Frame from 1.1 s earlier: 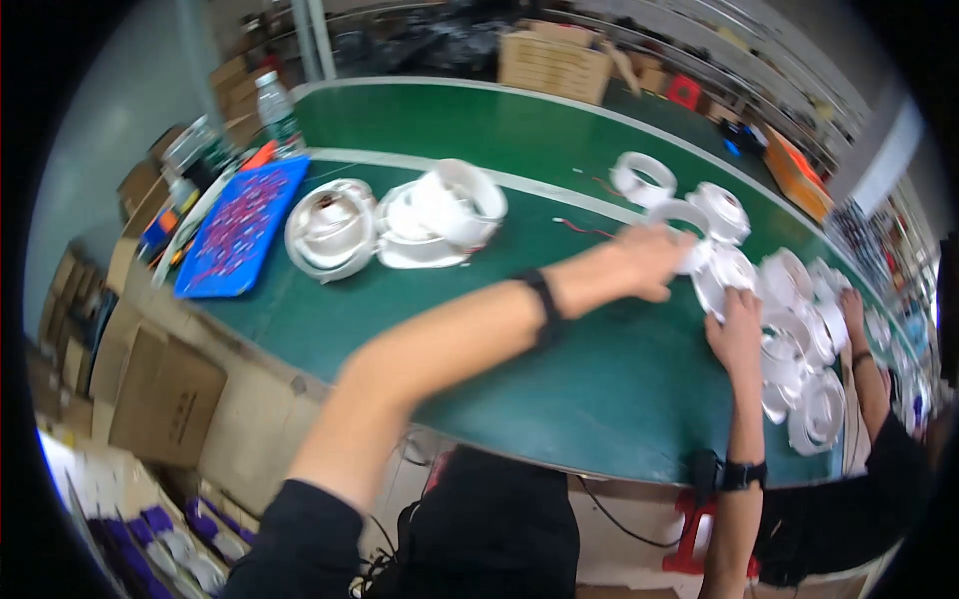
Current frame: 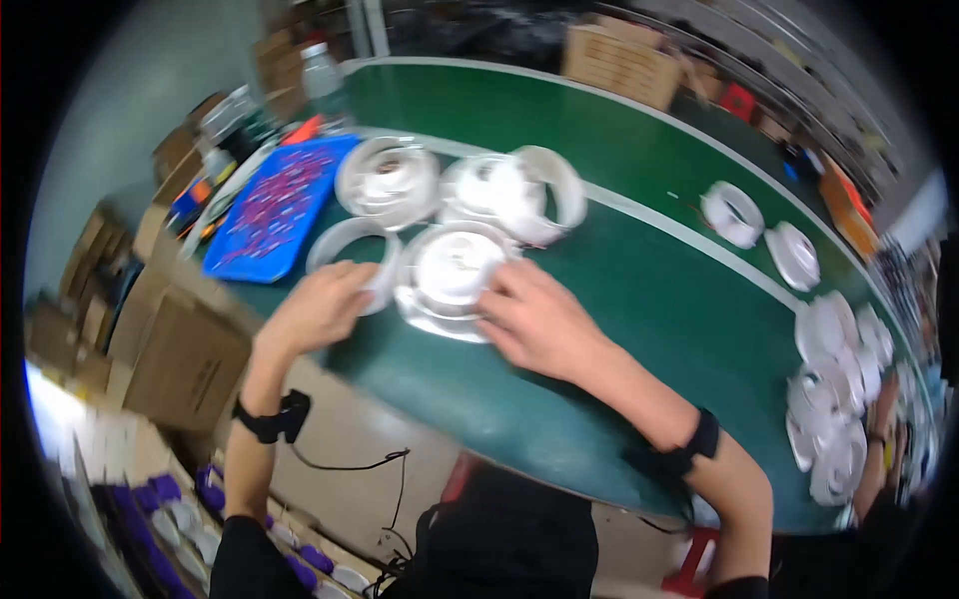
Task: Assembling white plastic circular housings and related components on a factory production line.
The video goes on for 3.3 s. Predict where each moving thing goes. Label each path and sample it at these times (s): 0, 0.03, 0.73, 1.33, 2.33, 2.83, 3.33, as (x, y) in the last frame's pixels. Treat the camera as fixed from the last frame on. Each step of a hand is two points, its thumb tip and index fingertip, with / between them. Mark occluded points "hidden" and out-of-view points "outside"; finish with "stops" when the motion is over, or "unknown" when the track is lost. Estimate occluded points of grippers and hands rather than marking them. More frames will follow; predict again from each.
white plastic ring: (354, 264) (353, 256) (351, 228) stops
white fan housing with square base: (454, 279) (453, 271) (453, 244) stops
white plastic ring: (815, 395) (815, 395) (817, 391) (809, 398) (755, 173) (724, 266) (663, 266)
white motor housing with red wires: (809, 424) (809, 424) (813, 419) (806, 422) (669, 265) (647, 246) (649, 220)
left hand: (367, 301)/(376, 275) (364, 291)/(373, 264) (625, 435)/(655, 408) (522, 162)/(492, 143) (669, 305)/(700, 269) (653, 284)/(663, 215) (658, 212)/(675, 202)
right hand: (489, 329)/(495, 317) (483, 321)/(489, 308) (838, 401)/(852, 389) (829, 414)/(843, 396) (788, 199)/(773, 181) (752, 236)/(745, 215) (710, 235)/(707, 222)

